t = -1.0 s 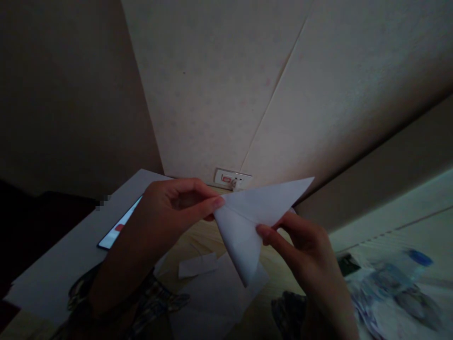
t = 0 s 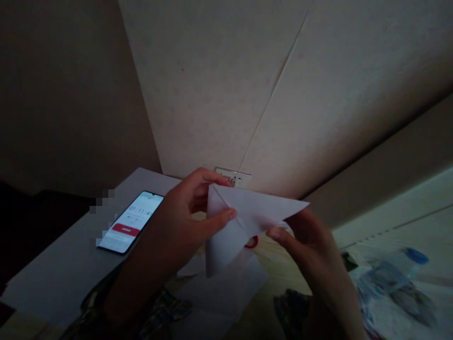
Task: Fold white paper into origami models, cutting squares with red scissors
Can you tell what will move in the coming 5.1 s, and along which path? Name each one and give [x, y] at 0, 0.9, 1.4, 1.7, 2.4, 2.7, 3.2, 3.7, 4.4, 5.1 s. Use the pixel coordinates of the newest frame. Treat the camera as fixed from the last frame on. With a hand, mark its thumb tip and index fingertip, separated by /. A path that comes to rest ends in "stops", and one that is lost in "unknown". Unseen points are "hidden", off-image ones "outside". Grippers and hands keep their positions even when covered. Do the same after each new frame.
folded white paper: [244, 220] [253, 251] [249, 252] [249, 252] [239, 259] [239, 260] [240, 262] [240, 265] [239, 269] [231, 280]
left hand: [238, 213]/[227, 192] [244, 240]/[247, 222] [241, 245]/[245, 229] [248, 244]/[248, 229] [245, 228]/[246, 238] [242, 231]/[244, 238] [246, 233]/[247, 238] [246, 233]/[247, 241] [247, 237]/[245, 245] [247, 235]/[251, 247]
right hand: [264, 225]/[266, 213] [247, 227]/[260, 243] [244, 230]/[251, 242] [248, 228]/[261, 244] [249, 233]/[253, 246] [250, 232]/[258, 248] [248, 234]/[257, 250] [247, 234]/[259, 250] [248, 234]/[254, 245] [253, 234]/[262, 246]

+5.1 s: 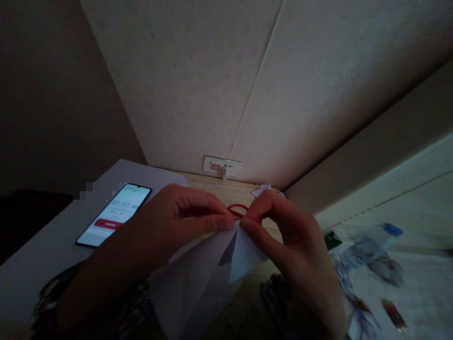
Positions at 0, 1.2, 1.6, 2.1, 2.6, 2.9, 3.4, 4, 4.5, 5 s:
folded white paper: [216, 266] [221, 263] [223, 256] [235, 192] [249, 194] [246, 201] [237, 192] [237, 201] [238, 203] [249, 210]
left hand: [233, 221]/[236, 233] [235, 225]/[231, 234] [231, 216]/[227, 224] [204, 175]/[195, 176] [215, 185]/[206, 177] [225, 212]/[224, 211] [224, 206]/[225, 204] [240, 208]/[239, 213] [239, 210]/[236, 216] [240, 215]/[239, 217]
right hand: [240, 219]/[248, 231] [236, 222]/[245, 234] [242, 213]/[243, 213] [262, 219]/[263, 167] [249, 204]/[270, 180] [257, 203]/[270, 187] [253, 206]/[255, 197] [245, 211]/[259, 225] [246, 210]/[258, 228] [257, 205]/[263, 229]

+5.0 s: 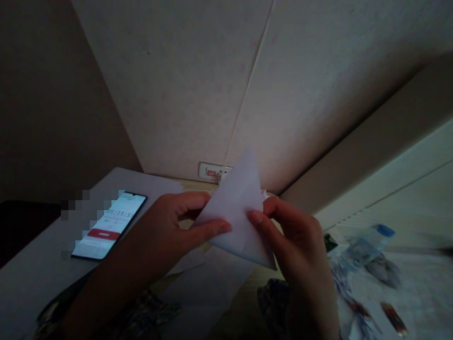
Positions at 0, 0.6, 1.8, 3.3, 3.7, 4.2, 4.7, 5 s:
folded white paper: [241, 215] [256, 210] [248, 207] [230, 210] [211, 241] [216, 263] [214, 269] [214, 271]
left hand: [232, 220]/[231, 222] [223, 222]/[219, 233] [218, 223]/[220, 237] [202, 183]/[196, 186] [215, 206]/[212, 211] [228, 229]/[223, 237] [228, 231]/[220, 241] [229, 232]/[222, 243]
right hand: [248, 210]/[255, 233] [267, 202]/[267, 226] [264, 203]/[261, 222] [233, 220]/[233, 227] [299, 206]/[285, 188] [228, 231]/[231, 241] [227, 232]/[229, 242] [223, 237]/[231, 247]

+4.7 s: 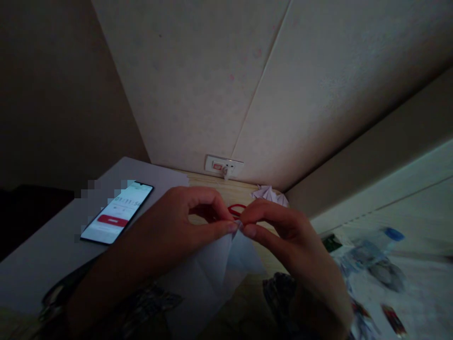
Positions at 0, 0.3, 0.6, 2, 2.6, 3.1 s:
folded white paper: [223, 260] [223, 262] [224, 264] [223, 266] [232, 257] [236, 261]
left hand: [237, 223]/[229, 233] [239, 225]/[231, 235] [241, 225]/[236, 231] [244, 224]/[236, 236] [248, 228]/[240, 226] [245, 230]/[238, 216]
right hand: [237, 224]/[238, 235] [233, 229]/[240, 240] [237, 226]/[245, 238] [243, 229]/[248, 246] [249, 219]/[248, 240] [244, 218]/[244, 236]

